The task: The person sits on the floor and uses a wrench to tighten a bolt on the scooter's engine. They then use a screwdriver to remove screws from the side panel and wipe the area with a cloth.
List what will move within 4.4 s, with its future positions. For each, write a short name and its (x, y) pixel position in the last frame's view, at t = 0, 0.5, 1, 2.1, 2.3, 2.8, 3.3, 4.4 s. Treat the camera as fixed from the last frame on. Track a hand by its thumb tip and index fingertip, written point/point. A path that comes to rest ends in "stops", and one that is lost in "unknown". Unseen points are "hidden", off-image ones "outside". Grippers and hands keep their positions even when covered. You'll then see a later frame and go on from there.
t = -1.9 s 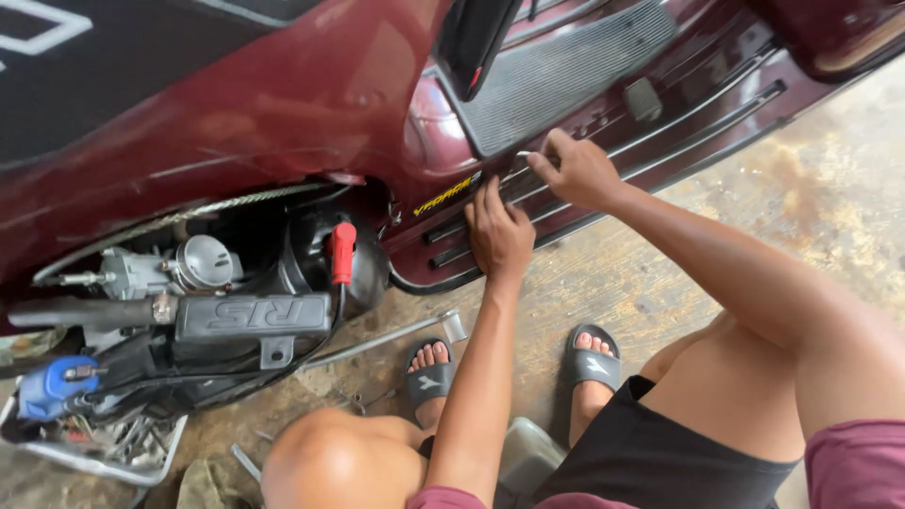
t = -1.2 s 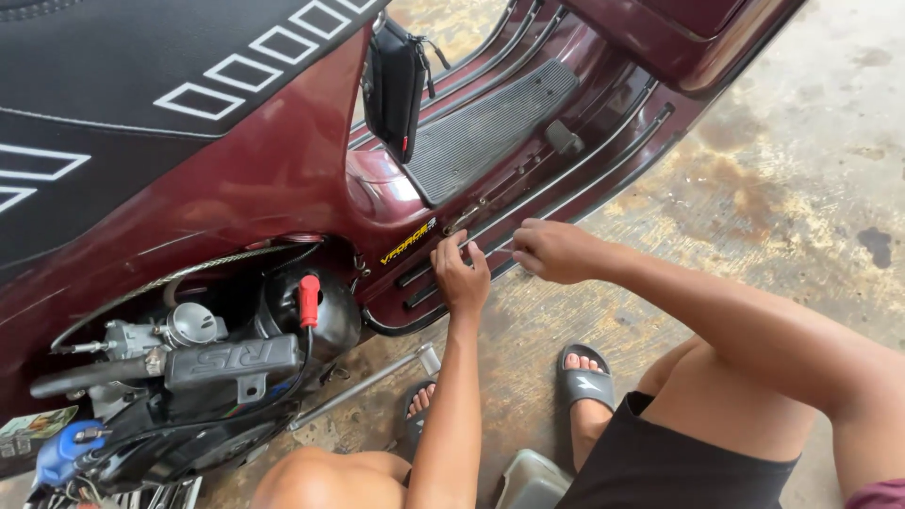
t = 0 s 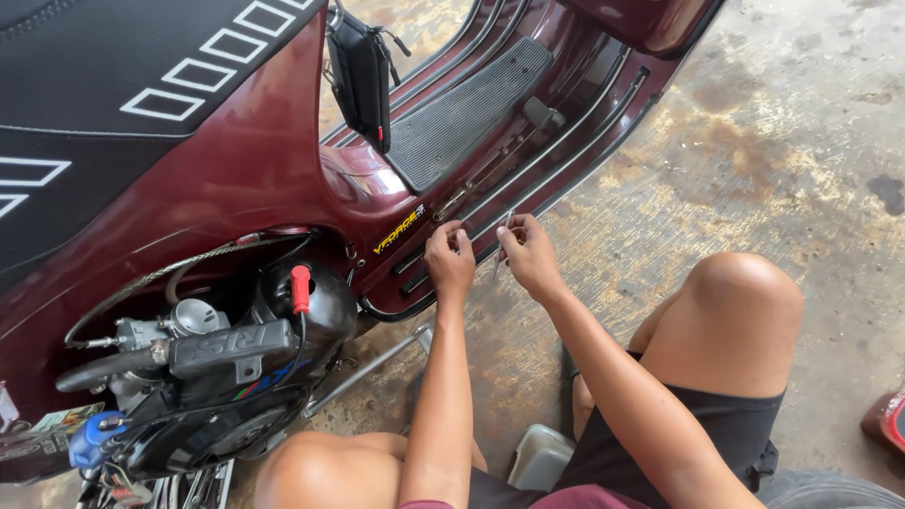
silver L-shaped hex key: (503, 240) (530, 253) (515, 295) (522, 344) (500, 348) stops
left hand: (462, 234)/(460, 224) (447, 226)/(451, 219) (459, 233)/(462, 225) (485, 254)/(485, 244) (482, 264)/(481, 254) (354, 420)/(366, 412) outside outside
right hand: (501, 229)/(502, 228) (551, 239)/(551, 241) (516, 287)/(515, 288) (521, 328)/(524, 333) (527, 280)/(527, 288) (320, 394)/(336, 410) outside outside

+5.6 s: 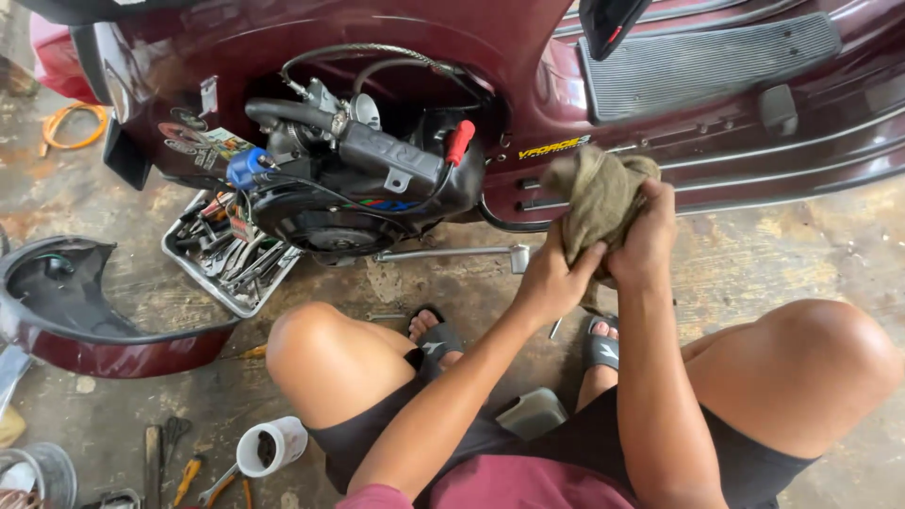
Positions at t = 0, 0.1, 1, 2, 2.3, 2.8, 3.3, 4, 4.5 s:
olive-brown cloth rag: (600, 202) (580, 205) (485, 224) (543, 219) (521, 219) (543, 208) (514, 220) (513, 246) (561, 267)
left hand: (608, 245)/(578, 227) (576, 229)/(553, 222) (434, 232)/(436, 231) (527, 227)/(506, 223) (524, 223)/(501, 227) (547, 233)/(508, 224) (527, 231)/(494, 231) (522, 238)/(506, 239) (567, 289)/(551, 279)
right hand: (652, 167)/(626, 166) (619, 145)/(615, 156) (509, 224)/(492, 217) (574, 194)/(572, 183) (539, 202)/(532, 202) (544, 194)/(555, 196) (504, 203)/(515, 193) (507, 199)/(507, 197) (557, 243)/(563, 238)

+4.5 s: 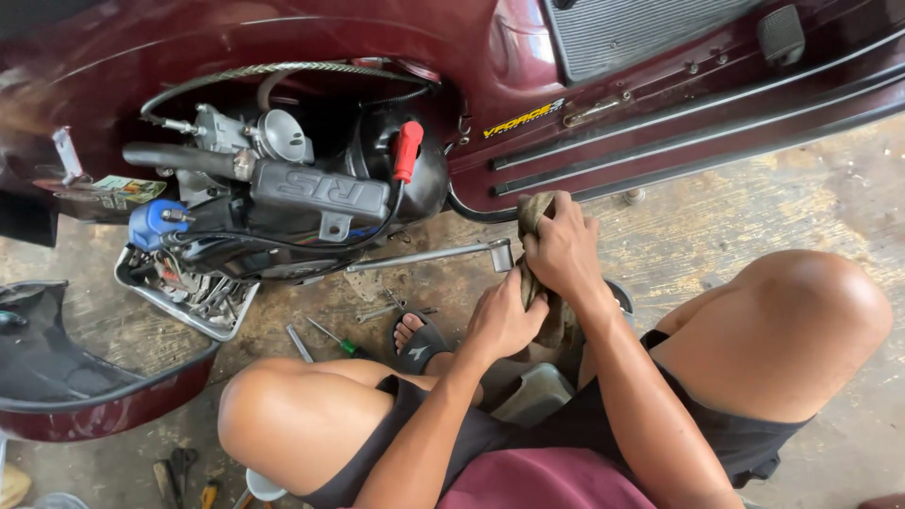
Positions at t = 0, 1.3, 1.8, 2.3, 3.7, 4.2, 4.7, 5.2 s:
olive-brown cloth rag: (537, 262) (486, 244) (520, 232) (507, 239) (501, 244) (507, 216) (494, 239) (487, 238)
left hand: (545, 300)/(528, 284) (478, 263)/(473, 272) (518, 272)/(507, 271) (507, 274)/(496, 269) (494, 276)/(484, 283) (496, 271)/(489, 270) (475, 269)/(467, 270) (470, 258)/(464, 267)
right hand: (529, 240)/(535, 233) (476, 224)/(471, 217) (522, 208)/(538, 180) (508, 217)/(517, 213) (509, 219)/(511, 211) (535, 188)/(532, 139) (486, 207)/(505, 204) (473, 194)/(489, 196)

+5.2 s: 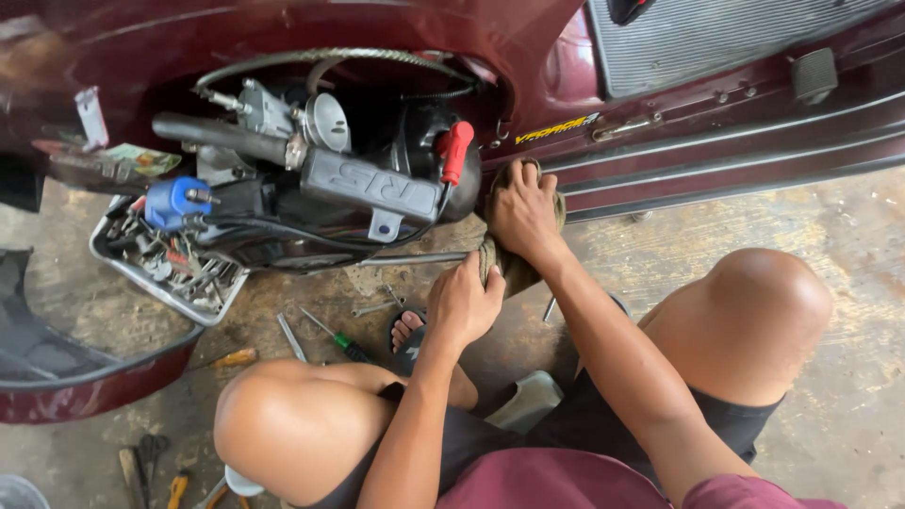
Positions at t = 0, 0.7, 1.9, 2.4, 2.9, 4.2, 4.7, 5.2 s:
olive-brown cloth rag: (506, 246) (554, 292) (514, 243) (524, 220) (520, 223) (503, 238) (516, 233) (506, 239)
left hand: (495, 268)/(483, 276) (551, 303)/(526, 317) (514, 251)/(507, 259) (516, 258)/(511, 260) (512, 257)/(508, 248) (504, 261)/(504, 252) (506, 266)/(504, 258) (500, 264)/(502, 260)
right hand: (492, 198)/(506, 201) (554, 236)/(536, 224) (524, 188)/(540, 151) (539, 155)/(553, 131) (514, 137)/(539, 149) (481, 169)/(510, 162) (524, 166)/(539, 164) (504, 180)/(490, 137)

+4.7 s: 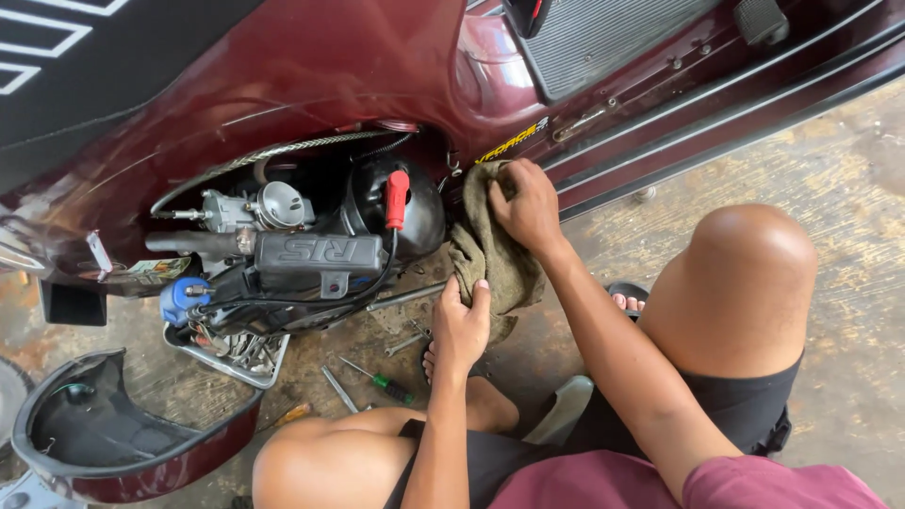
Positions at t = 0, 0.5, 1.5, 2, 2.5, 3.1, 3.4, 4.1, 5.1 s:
olive-brown cloth rag: (491, 250) (480, 259) (483, 270) (482, 261) (497, 250) (487, 268) (487, 269) (485, 269) (495, 241)
left hand: (481, 285)/(483, 276) (475, 284)/(481, 278) (475, 283)/(476, 283) (480, 285)/(476, 288) (490, 288)/(483, 302) (482, 287)/(478, 307) (478, 284)/(474, 304) (481, 283)/(478, 304) (479, 299)/(473, 314)
right hand: (490, 185)/(503, 180) (469, 204)/(444, 169) (459, 188)/(423, 148) (478, 209)/(442, 198) (509, 198)/(507, 203) (480, 224)/(478, 183) (465, 228)/(467, 200) (474, 230)/(466, 210) (497, 173)/(496, 183)

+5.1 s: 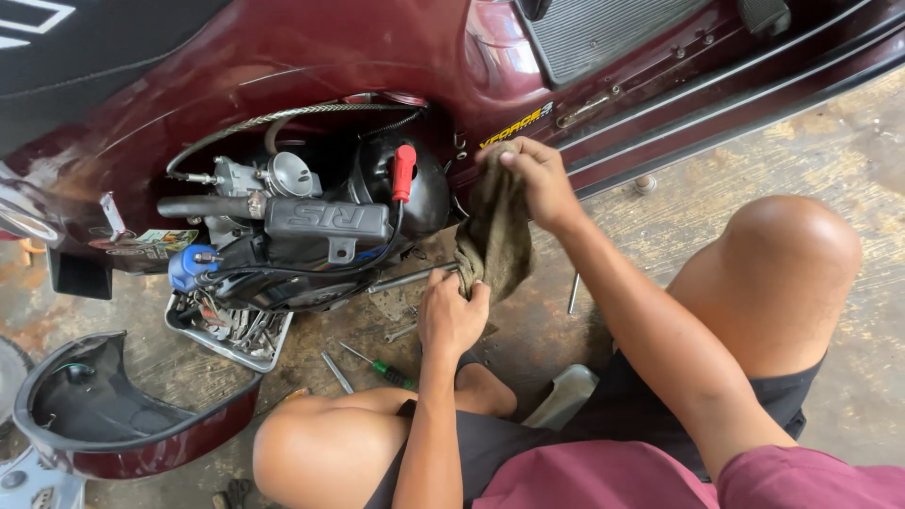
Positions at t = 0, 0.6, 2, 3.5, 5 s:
olive-brown cloth rag: (496, 226) (511, 262) (491, 246) (492, 262) (511, 283)
left hand: (480, 284)/(473, 299) (504, 255)/(485, 228) (495, 267)/(468, 249) (475, 255)/(468, 252) (464, 255)/(460, 257)
right hand: (500, 157)/(499, 167) (465, 214)/(475, 200) (467, 168)/(470, 166) (492, 241)/(500, 231) (482, 257)/(478, 249)

